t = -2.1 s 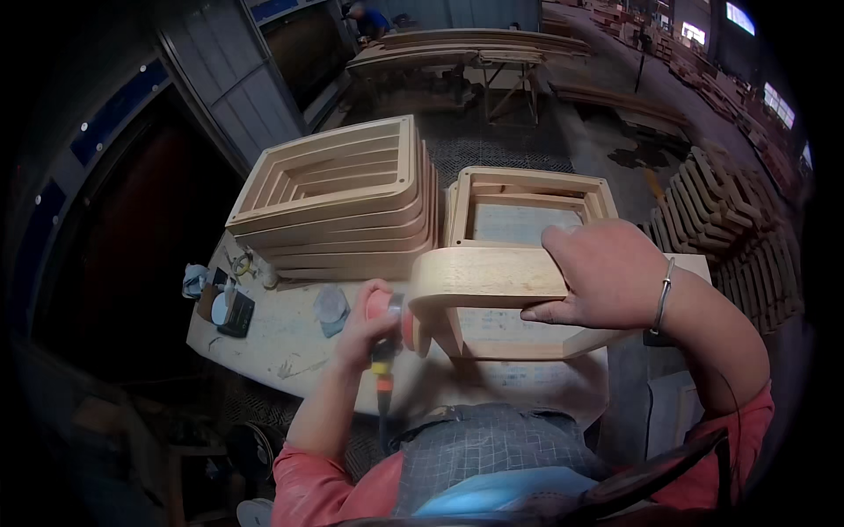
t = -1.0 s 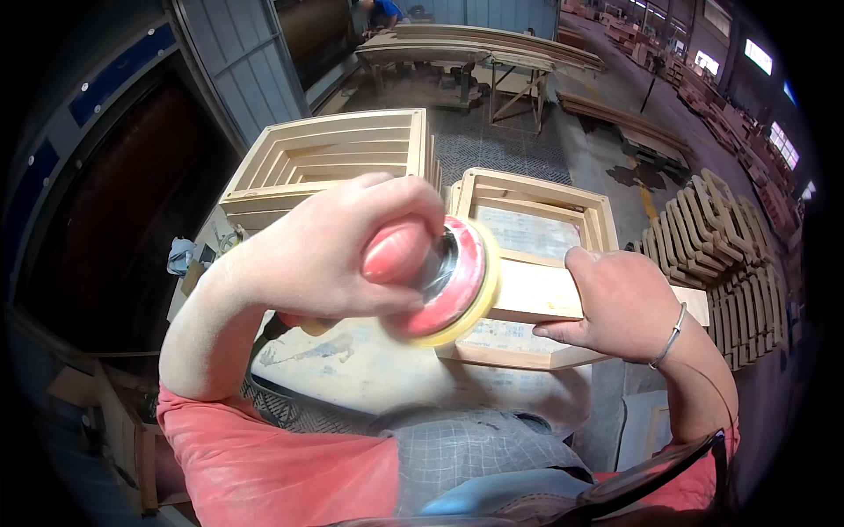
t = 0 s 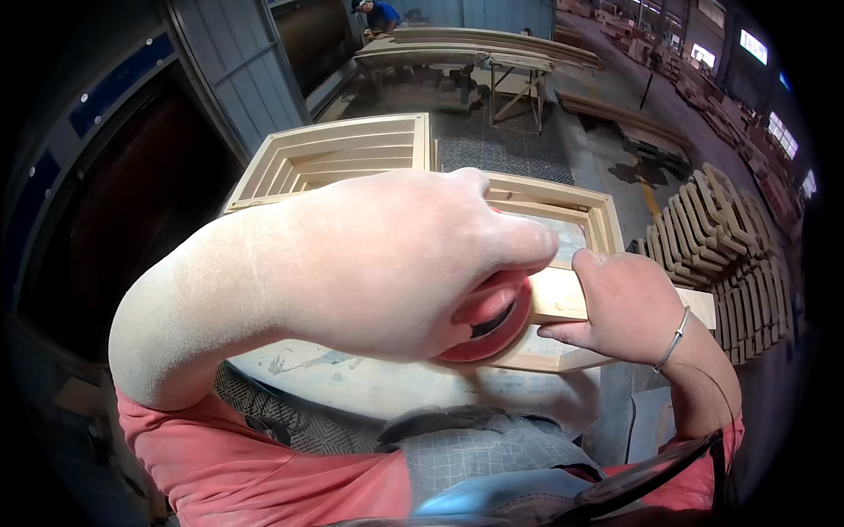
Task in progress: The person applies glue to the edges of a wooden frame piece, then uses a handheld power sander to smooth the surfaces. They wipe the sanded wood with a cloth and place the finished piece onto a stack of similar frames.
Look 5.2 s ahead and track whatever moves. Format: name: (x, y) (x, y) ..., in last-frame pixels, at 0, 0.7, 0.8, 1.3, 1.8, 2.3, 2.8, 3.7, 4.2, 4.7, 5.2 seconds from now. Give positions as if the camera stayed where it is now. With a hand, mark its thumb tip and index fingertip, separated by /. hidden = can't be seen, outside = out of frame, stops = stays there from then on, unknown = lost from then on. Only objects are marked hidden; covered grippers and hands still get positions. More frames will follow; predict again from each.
red orbital power sander: (488, 320) (404, 308) (412, 319) (430, 286) (423, 331) (468, 285) (414, 301) (509, 312) (542, 275) (622, 276) (673, 282)
rectangular wooden frame: (551, 298) (530, 299) (531, 296) (549, 294) (541, 292) (557, 300) (538, 300) (559, 296) (584, 288) (613, 289) (650, 306)
left hand: (439, 312)/(497, 270) (409, 340)/(395, 281) (417, 348)/(404, 296) (417, 324)/(415, 256) (423, 346)/(419, 307) (426, 311)/(472, 242) (410, 333)/(402, 274) (436, 329)/(503, 266) (493, 300)/(546, 232) (588, 299)/(628, 241) (656, 298)/(682, 252)
right hand: (552, 333)/(590, 285) (561, 340)/(600, 286) (565, 336)/(603, 283) (574, 337)/(613, 285) (569, 336)/(609, 283) (559, 336)/(599, 286) (560, 342)/(602, 288) (557, 328)/(593, 283) (653, 327)/(670, 281) (653, 328)/(657, 273) (648, 338)/(657, 286)

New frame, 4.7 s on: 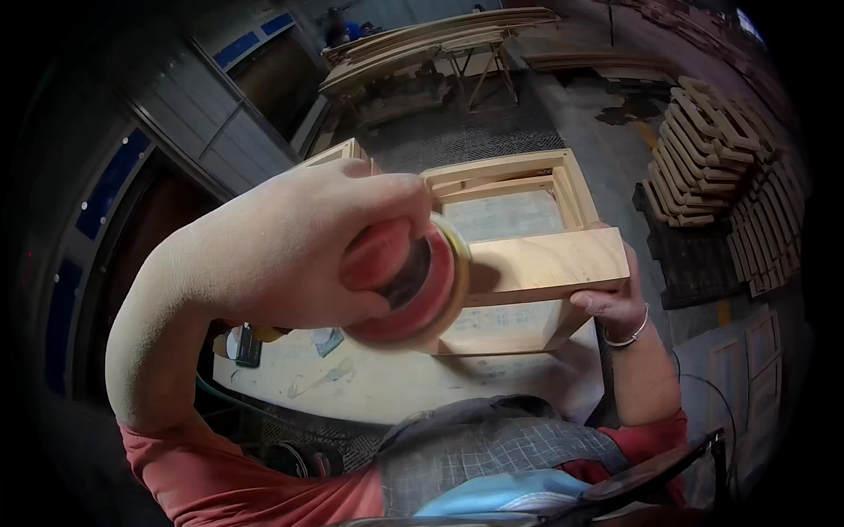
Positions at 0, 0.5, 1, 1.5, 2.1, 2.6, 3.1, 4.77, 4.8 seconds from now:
red orbital power sander: (406, 274) (499, 261) (627, 295) (289, 293) (500, 276) (411, 289) (273, 295) (520, 343) (518, 341)
rectangular wooden frame: (498, 271) (545, 283) (521, 357) (473, 283) (557, 289) (502, 286) (451, 281) (497, 262) (495, 263)
left hand: (359, 309)/(399, 235) (458, 291)/(507, 215) (589, 299)/(644, 238) (284, 330)/(288, 259) (453, 296)/(496, 218) (357, 316)/(388, 238) (270, 330)/(262, 266) (519, 348)/(521, 335) (513, 345)/(515, 331)
right hand: (566, 307)/(569, 234) (551, 323)/(557, 253) (565, 298)/(568, 215) (545, 311)/(555, 248) (555, 325)/(566, 258) (576, 317)/(579, 245) (587, 300)/(583, 233) (680, 259)/(641, 190) (678, 258)/(638, 192)

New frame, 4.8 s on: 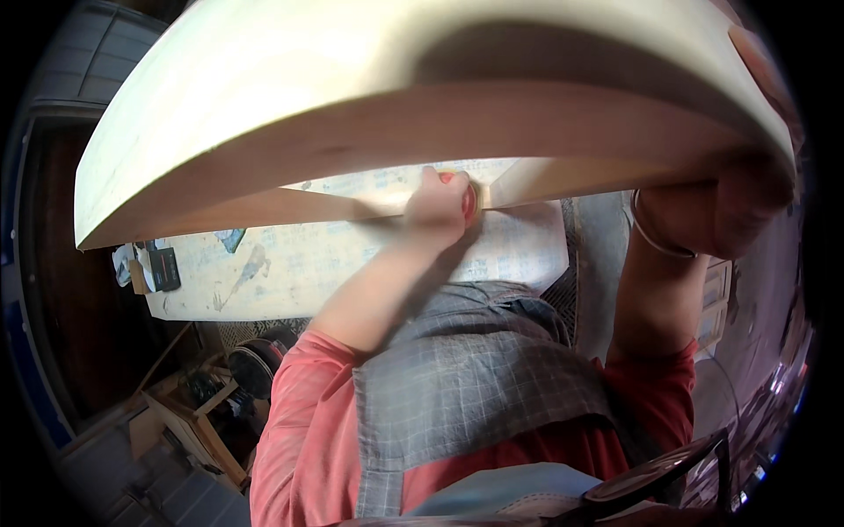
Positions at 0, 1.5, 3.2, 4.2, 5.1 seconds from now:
red orbital power sander: (464, 198) (404, 219) (320, 288) (214, 256) (404, 221)
rectangular wooden frame: (435, 92) (394, 118) (250, 74) (342, 216) (478, 184)
left hand: (459, 202)/(460, 185) (397, 228)/(393, 203) (328, 304)/(300, 274) (213, 283)/(193, 236) (359, 264)/(400, 180)
right hand: (779, 190)/(740, 48) (778, 194)/(761, 86) (421, 178)/(468, 79) (369, 238)/(391, 185) (642, 196)/(655, 148)

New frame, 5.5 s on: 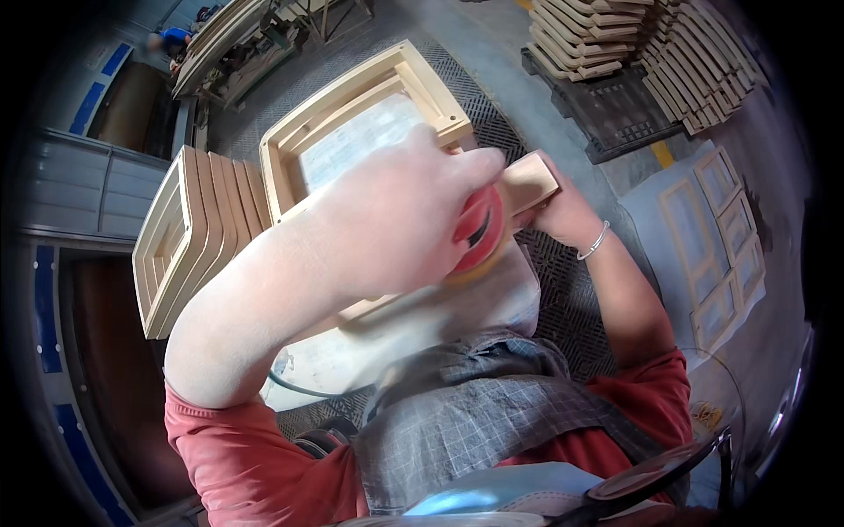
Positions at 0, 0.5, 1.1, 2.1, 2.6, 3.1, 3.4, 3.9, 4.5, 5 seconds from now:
red orbital power sander: (479, 231) (432, 250) (266, 324) (253, 335) (343, 368) (428, 313) (433, 313) (459, 310) (474, 226) (430, 207)
rectangular wooden frame: (517, 191) (484, 206) (350, 275) (317, 304) (314, 302) (309, 287) (319, 282) (326, 276) stops
left hand: (451, 233)/(478, 177) (403, 269)/(428, 204) (262, 348)/(254, 304) (253, 357)/(241, 315) (347, 390)/(336, 359) (429, 343)/(429, 314) (318, 314)/(284, 265) (319, 308)/(283, 287) (310, 313)/(282, 288) (316, 311)/(288, 288)
right hand: (504, 222)/(512, 172) (503, 224)/(516, 171) (426, 271)/(447, 215) (407, 259)/(388, 243) (438, 233)/(401, 241) (407, 209)/(395, 192) (442, 280)/(449, 269) (449, 332)/(477, 295) (485, 224)/(481, 201) (446, 213)/(438, 170)

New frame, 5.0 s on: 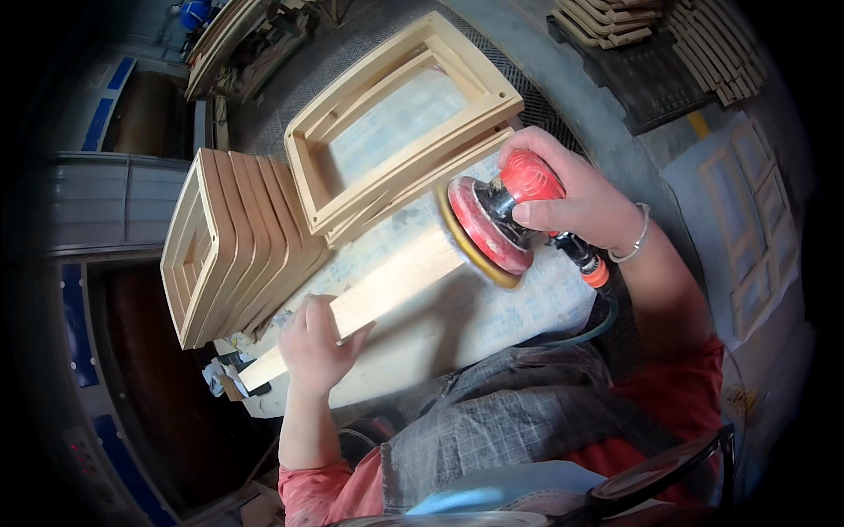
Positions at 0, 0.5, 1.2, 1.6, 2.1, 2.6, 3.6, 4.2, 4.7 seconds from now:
red orbital power sander: (501, 213) (506, 217) (510, 219) (527, 246) (410, 323) (369, 347) (305, 383) stops
rectangular wooden frame: (376, 292) (337, 316) (377, 287) (375, 276) (345, 291) (327, 310) (331, 291) (317, 307) (321, 313)
left hand: (365, 325)/(332, 305) (363, 322)/(327, 301) (360, 322)/(319, 299) (357, 317)/(319, 294) (366, 308)/(326, 275) (431, 355)/(429, 336) (381, 336)/(353, 314) (471, 274)/(467, 250) (384, 336)/(366, 331)
right hand: (517, 217)/(499, 163) (406, 288)/(377, 242) (515, 219)/(510, 206) (527, 244)/(524, 231) (435, 345)/(427, 318) (386, 291)/(356, 251) (378, 279)/(361, 232) (365, 283)/(346, 250) (373, 280)/(348, 246)

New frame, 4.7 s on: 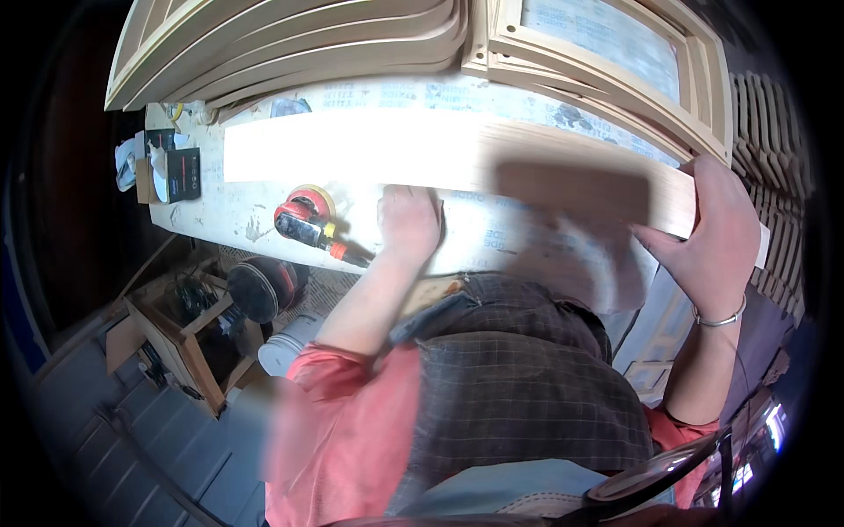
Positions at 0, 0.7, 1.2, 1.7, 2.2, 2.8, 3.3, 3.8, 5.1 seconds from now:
rectangular wooden frame: (475, 155) (477, 129) (480, 142) (502, 141) (513, 134) (483, 239) (528, 201) (530, 103) (541, 83)
blue-green sponge pad with gray sandpaper disc: (290, 108) (290, 108) (291, 125) (319, 112) (339, 113) (325, 154) (352, 163) (327, 48) (406, 70)
left hand: (434, 205)/(414, 186) (491, 224)/(496, 182) (296, 150)/(277, 149) (295, 124)/(277, 126) (331, 121)/(298, 125) (230, 199)/(246, 123) (265, 196)/(263, 139) (270, 83)/(289, 45) (369, 62)/(393, 59)
right hand: (644, 216)/(689, 184) (644, 211)/(699, 165) (643, 222)/(693, 188) (645, 221)/(696, 190) (654, 223)/(698, 188) (443, 274)/(433, 65) (465, 217)/(472, 59) (617, 203)/(662, 160) (628, 186)/(672, 143)

